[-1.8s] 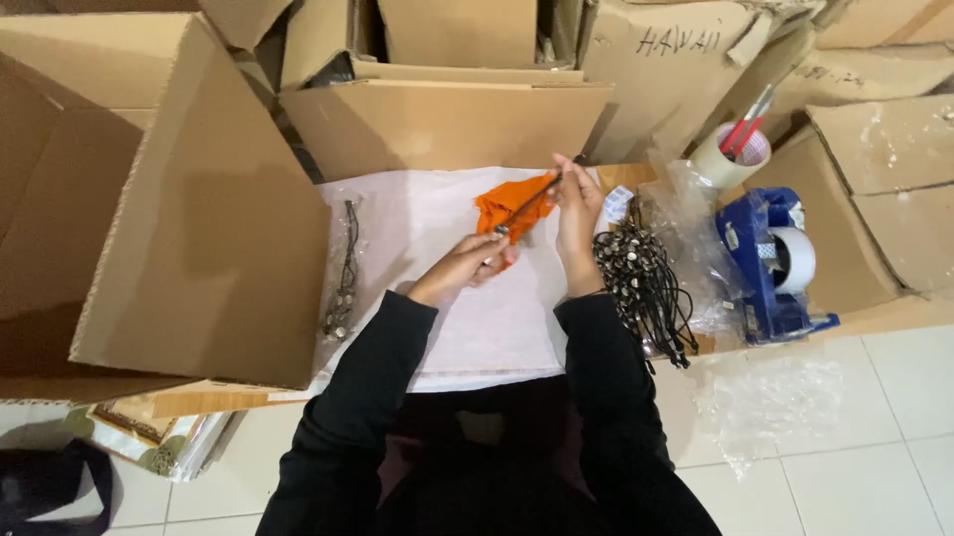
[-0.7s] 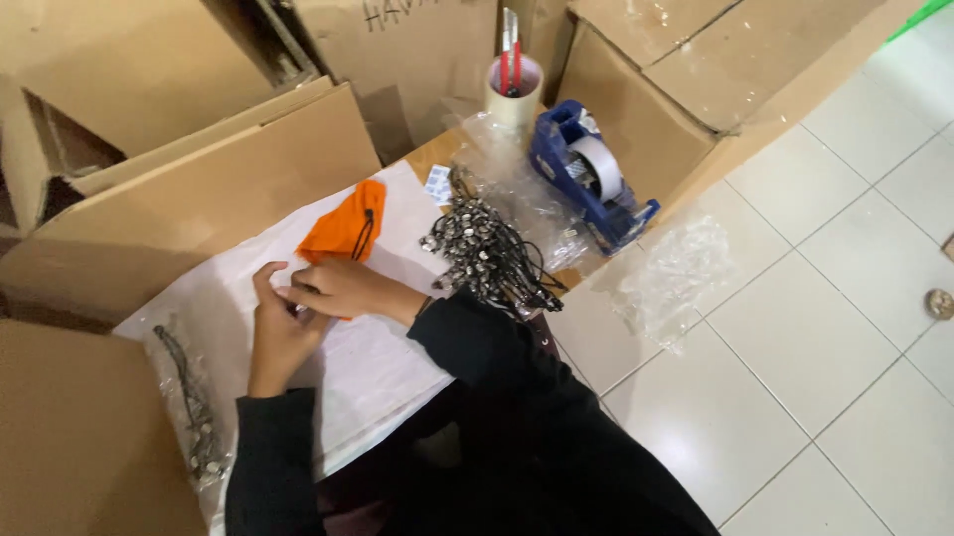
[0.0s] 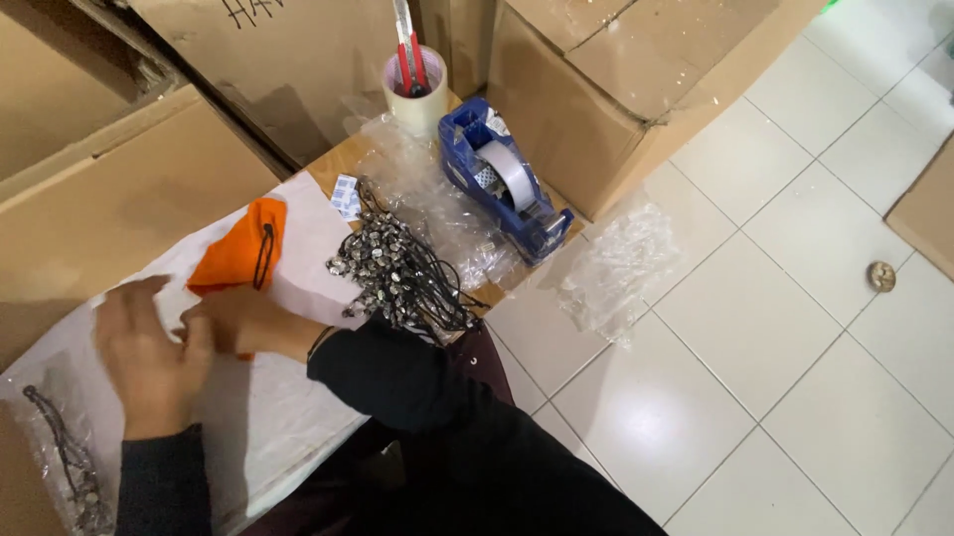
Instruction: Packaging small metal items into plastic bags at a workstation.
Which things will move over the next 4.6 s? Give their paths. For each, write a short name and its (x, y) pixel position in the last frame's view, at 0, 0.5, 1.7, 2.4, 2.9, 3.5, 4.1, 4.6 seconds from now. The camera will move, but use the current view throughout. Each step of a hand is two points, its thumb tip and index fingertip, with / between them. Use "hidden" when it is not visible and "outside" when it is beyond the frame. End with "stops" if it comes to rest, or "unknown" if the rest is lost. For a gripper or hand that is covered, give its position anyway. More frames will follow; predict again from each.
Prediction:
bunch of black cords with metal beads: (259, 280) (274, 274) (277, 273) (280, 307) (271, 301) (241, 276) (229, 287) (222, 297)
narrow clear plastic bag: hidden hidden (258, 275) (151, 436) (194, 413) (210, 440) (198, 452) (196, 447)
left hand: (189, 316)/(166, 282) (394, 182)/(378, 144) (147, 198)/(149, 197) (34, 350)/outside (102, 342)/(35, 315) (179, 348)/(117, 305) (188, 354)/(121, 306) (186, 354)/(123, 315)
right hand: (174, 340)/(207, 345) (201, 343)/(231, 343) (216, 340)/(232, 334) (228, 343)/(242, 340) (235, 308)/(254, 321) (236, 250)/(245, 281) (221, 257)/(228, 283) (213, 269)/(226, 297)

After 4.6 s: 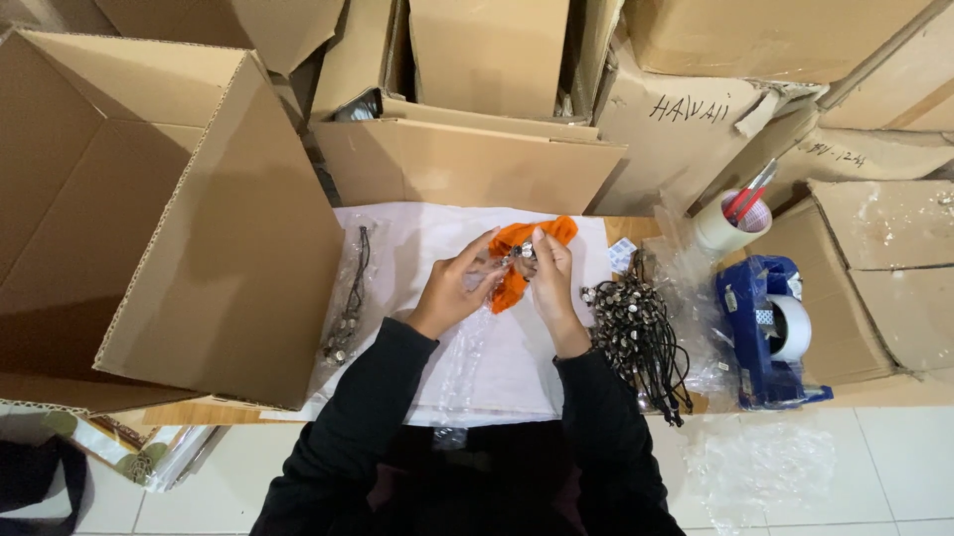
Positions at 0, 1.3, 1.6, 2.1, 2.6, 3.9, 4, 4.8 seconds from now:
bunch of black cords with metal beads: (528, 252) (536, 250) (533, 250) (532, 250) (522, 256) (500, 247) (510, 239) (629, 203)
narrow clear plastic bag: (467, 345) (475, 345) (475, 347) (478, 347) (482, 348) (464, 330) (474, 329) (538, 251)
left hand: (499, 277)/(501, 227) (491, 267)/(493, 226) (493, 271)/(493, 225) (492, 268)/(485, 225) (493, 266)/(482, 225) (505, 282)/(486, 236) (511, 294)/(503, 266) (505, 316)/(531, 320)
right hand: (539, 230)/(529, 254) (550, 229)/(538, 252) (549, 230)/(536, 253) (549, 231)/(538, 256) (536, 236)/(527, 262) (500, 263)/(490, 252) (504, 258)/(502, 249) (594, 197)/(614, 206)

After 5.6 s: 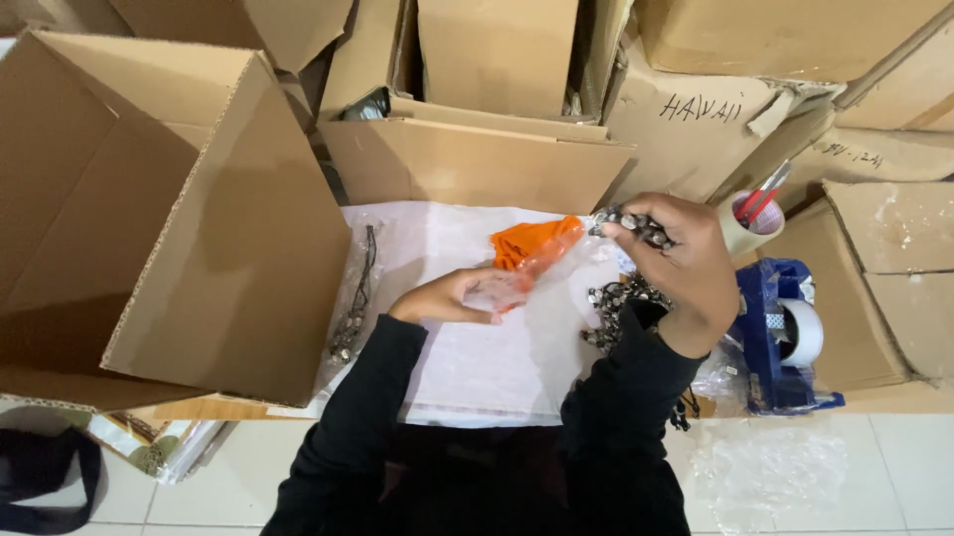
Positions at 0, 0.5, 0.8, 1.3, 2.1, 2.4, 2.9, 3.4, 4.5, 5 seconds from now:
bunch of black cords with metal beads: (635, 225) (608, 238) (614, 233) (614, 230) (615, 228) (610, 230) (597, 237) (599, 248) (588, 244) (609, 231)
narrow clear plastic bag: (540, 265) (540, 261) (542, 255) (539, 251) (554, 243) (558, 239) (556, 246) (552, 253) (553, 248) (583, 239)
left hand: (499, 324)/(521, 277) (556, 286)/(565, 247) (562, 268)/(566, 261) (554, 256)/(572, 233) (557, 255)/(580, 234) (561, 256)/(584, 230) (570, 271)/(585, 232) (568, 268)/(578, 255) (571, 256)/(578, 254) (587, 239)/(595, 216)
right hand: (604, 222)/(616, 228) (571, 237)/(582, 230) (581, 229)/(590, 230) (577, 226)/(588, 222) (594, 211)/(598, 213) (611, 209)/(613, 223) (591, 226)/(589, 224) (591, 253)/(590, 238) (588, 256)/(584, 239) (612, 218)/(628, 216)

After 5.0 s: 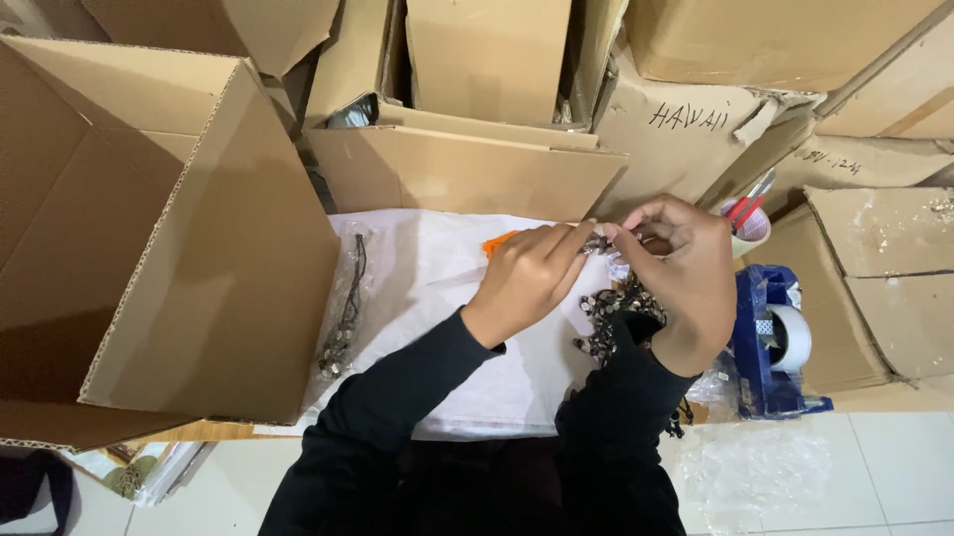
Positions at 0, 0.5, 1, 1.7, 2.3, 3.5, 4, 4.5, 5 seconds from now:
bunch of black cords with metal beads: (608, 243) (610, 248) (592, 262) (588, 274) (591, 266) (586, 241) (587, 218) (601, 237) (613, 241)
narrow clear plastic bag: (581, 250) (571, 254) (563, 265) (565, 274) (566, 270) (568, 247) (558, 233) (567, 255) (562, 256)
left hand: (587, 251)/(593, 228) (583, 248)/(602, 235) (587, 269)/(599, 251) (599, 299)/(604, 269) (599, 307)/(611, 236) (598, 268)/(603, 234) (579, 238)/(591, 220) (594, 259)/(602, 233) (591, 261)/(602, 240)
right hand: (611, 229)/(626, 227) (611, 262)/(612, 233) (602, 262)/(593, 255) (606, 272)/(597, 263) (599, 253)/(601, 251) (598, 229)/(598, 230) (581, 248)/(595, 195) (610, 228)/(606, 225) (634, 244)/(645, 230)

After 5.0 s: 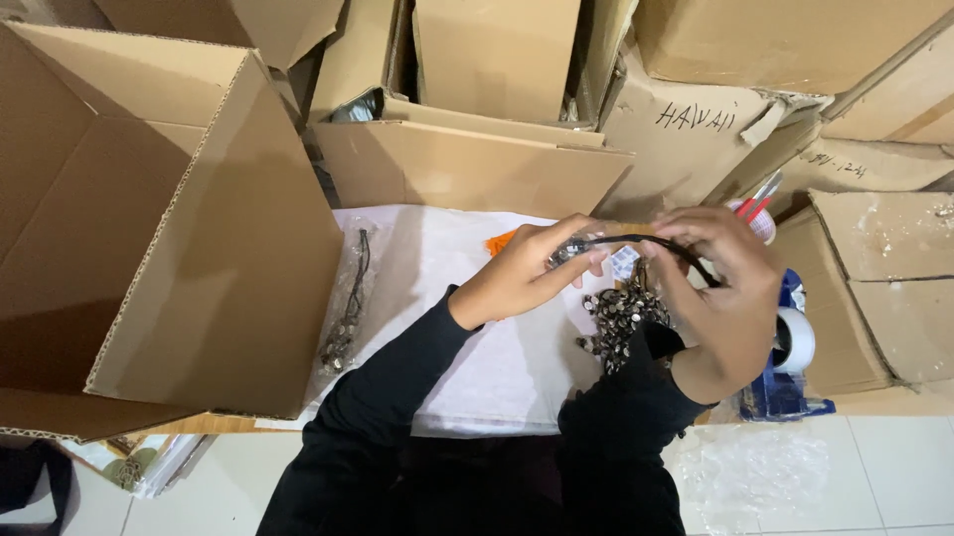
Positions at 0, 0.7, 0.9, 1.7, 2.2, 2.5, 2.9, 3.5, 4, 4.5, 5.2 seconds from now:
bunch of black cords with metal beads: (623, 240) (634, 228) (634, 231) (610, 236) (607, 248) (597, 257) (571, 257) (550, 279) (538, 290) (549, 292) (536, 283)
narrow clear plastic bag: (571, 253) (582, 262) (579, 265) (571, 283) (562, 271) (562, 272) (549, 281) (545, 285) (538, 290) (555, 282) (545, 276)
left hand: (600, 259)/(612, 238) (593, 275)/(633, 234) (595, 269)/(626, 243) (598, 281)/(633, 271) (596, 268)/(611, 273) (596, 276)/(616, 274) (593, 264)/(617, 259) (592, 259)/(612, 259) (585, 250)/(613, 241) (571, 275)/(600, 255) (571, 246)/(586, 246)
right hand: (644, 242)/(656, 229) (672, 197)/(722, 203) (687, 196)/(736, 205) (648, 201)/(687, 208) (659, 216)/(674, 227) (630, 234)/(636, 235) (623, 234)/(646, 227) (602, 230)/(609, 234) (586, 236)/(604, 217) (612, 209)/(620, 217) (629, 221)/(635, 228)

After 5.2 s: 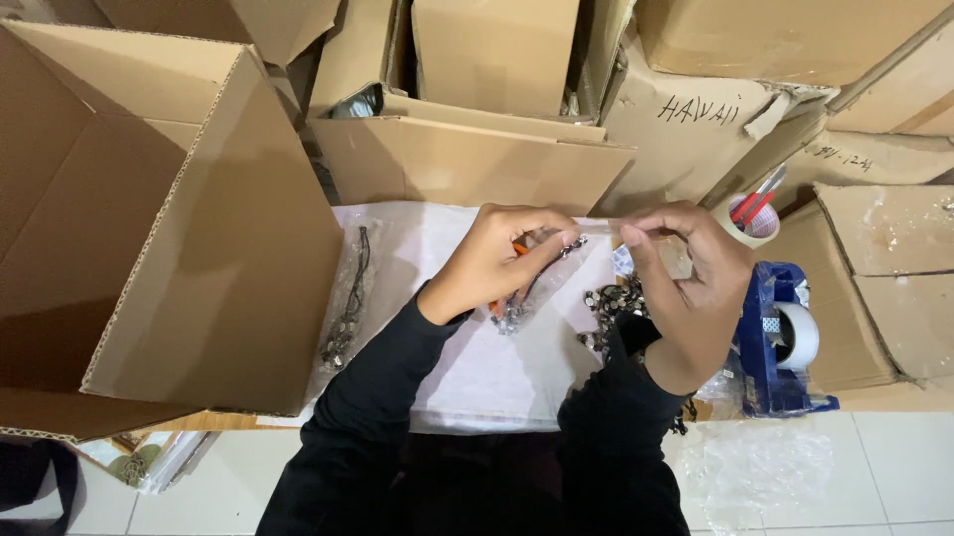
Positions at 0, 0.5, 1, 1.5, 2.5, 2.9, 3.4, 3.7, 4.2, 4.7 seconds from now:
bunch of black cords with metal beads: (534, 280) (539, 271) (544, 283) (548, 279) (565, 257) (565, 247) (577, 250) stops
narrow clear plastic bag: (543, 272) (545, 265) (547, 277) (549, 276) (569, 254) (571, 237) (581, 240) (593, 245) (594, 249) (585, 247)
left hand: (569, 242)/(584, 242) (562, 224)/(579, 218) (539, 229)/(575, 214) (547, 241)/(577, 231) (581, 285)/(589, 321) (583, 284)/(601, 299) (581, 306)/(594, 330) (582, 302)/(580, 325) (578, 309)/(575, 329) (570, 315)/(585, 317)
right hand: (627, 216)/(633, 223) (591, 222)/(627, 191) (598, 230)/(583, 236) (586, 250)/(586, 240) (626, 224)/(669, 162) (587, 224)/(598, 211) (585, 227)/(609, 219) (582, 238)/(595, 214) (586, 218)/(597, 226) (594, 213)/(569, 226)

